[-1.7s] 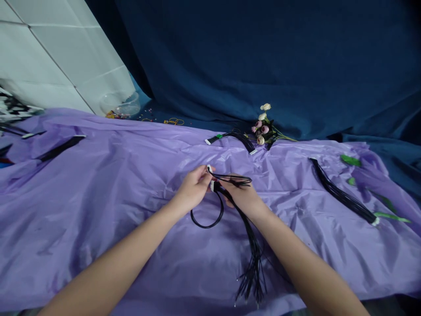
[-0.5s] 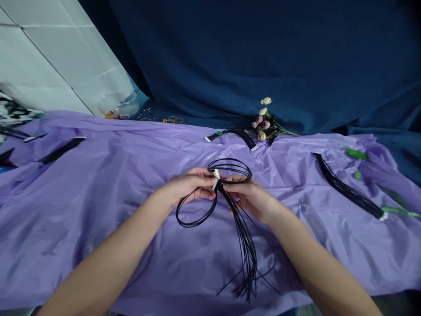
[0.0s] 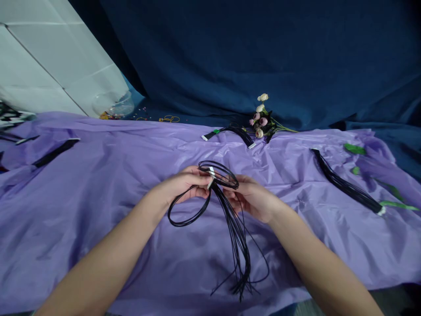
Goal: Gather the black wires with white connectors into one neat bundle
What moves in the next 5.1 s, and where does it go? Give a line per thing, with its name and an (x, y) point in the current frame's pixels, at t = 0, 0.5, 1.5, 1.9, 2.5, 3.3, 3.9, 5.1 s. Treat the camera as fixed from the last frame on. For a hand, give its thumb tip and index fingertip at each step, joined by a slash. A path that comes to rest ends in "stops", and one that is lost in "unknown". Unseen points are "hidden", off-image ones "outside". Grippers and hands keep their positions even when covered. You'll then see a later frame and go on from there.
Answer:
looped black wire harness with white connectors: (220, 193) (213, 188) (221, 194) stops
left hand: (214, 183)/(217, 177) (205, 173)/(210, 168) (217, 183)/(214, 180) (218, 184)/(216, 182) (219, 184)/(218, 185) (219, 185)/(218, 185) stops
right hand: (221, 186)/(224, 189) (280, 169)/(277, 169) (230, 182)/(224, 186) (221, 181)/(224, 185) (221, 175)/(224, 180) (220, 175)/(223, 178) (228, 173)/(232, 179) (222, 182)/(221, 185)

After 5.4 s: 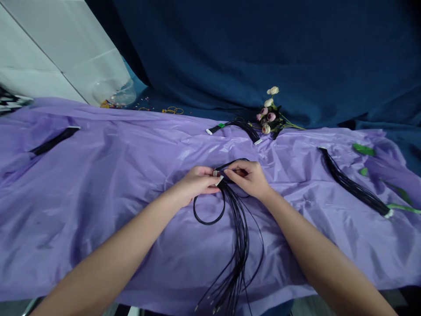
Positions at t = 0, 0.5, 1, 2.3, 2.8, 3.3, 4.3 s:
left hand: (226, 179)/(223, 178) (224, 181)/(223, 180) (225, 181)/(224, 180) (222, 180)/(222, 184) stops

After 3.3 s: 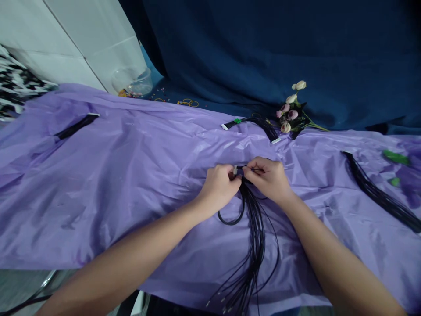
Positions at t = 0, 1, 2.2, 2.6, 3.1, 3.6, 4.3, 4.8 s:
looped black wire harness with white connectors: (246, 193) (246, 191) (244, 187) (244, 182) (245, 186) (247, 186) (248, 184) (246, 182)
left hand: (239, 177)/(236, 184) (239, 177)/(238, 183) (243, 173)/(240, 172) (240, 169)/(237, 166) (239, 174)/(241, 168) (242, 176)/(243, 169) (239, 172)/(245, 165) (237, 169)/(245, 160)
right hand: (246, 170)/(248, 174) (245, 172)/(245, 172) (259, 168)/(258, 161) (254, 184)/(252, 182) (259, 180)/(255, 179) (259, 186)/(256, 181) (260, 187)/(263, 175) (255, 183)/(261, 173)

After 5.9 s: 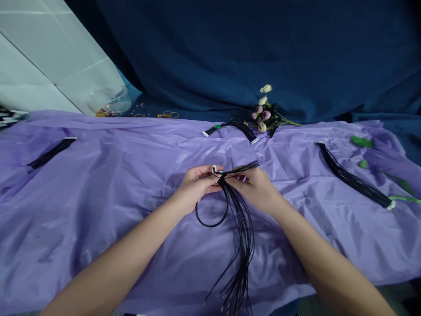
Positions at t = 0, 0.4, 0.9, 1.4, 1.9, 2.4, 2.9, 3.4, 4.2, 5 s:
left hand: (223, 177)/(223, 168) (221, 178)/(223, 170) (221, 179)/(223, 171) (222, 180)/(225, 174) (221, 179)/(222, 174) (224, 178)/(224, 177) (226, 179)/(225, 178) (227, 180)/(224, 178) (225, 179)/(224, 179) (224, 181)/(223, 182)
right hand: (227, 177)/(221, 177) (225, 179)/(219, 180) (225, 182)/(222, 185) (225, 180)/(228, 189) (263, 156)/(258, 158) (283, 167)/(267, 158) (231, 170)/(223, 170) (224, 174)/(222, 176) (225, 173)/(224, 171) (224, 174)/(225, 177)

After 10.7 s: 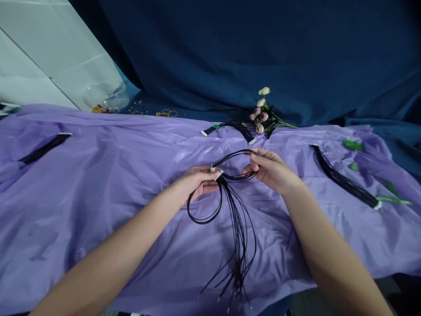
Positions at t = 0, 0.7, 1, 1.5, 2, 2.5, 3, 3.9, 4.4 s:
looped black wire harness with white connectors: (226, 186) (224, 181) (223, 181) (225, 184) (226, 186) (225, 186) (217, 177) (220, 183) (222, 190)
left hand: (221, 175)/(223, 171) (219, 173)/(223, 166) (215, 170)/(218, 163) (219, 172)/(221, 166) (221, 175)/(223, 169) (219, 175)/(221, 169) (207, 164)/(209, 158) (216, 170)/(215, 168) (220, 180)/(220, 179)
right hand: (251, 156)/(248, 156) (256, 143)/(254, 146) (245, 177)/(248, 178) (226, 179)/(228, 187) (226, 181)/(229, 187) (226, 176)/(234, 186) (241, 180)/(244, 176) (292, 156)/(269, 162) (227, 178)/(222, 182)

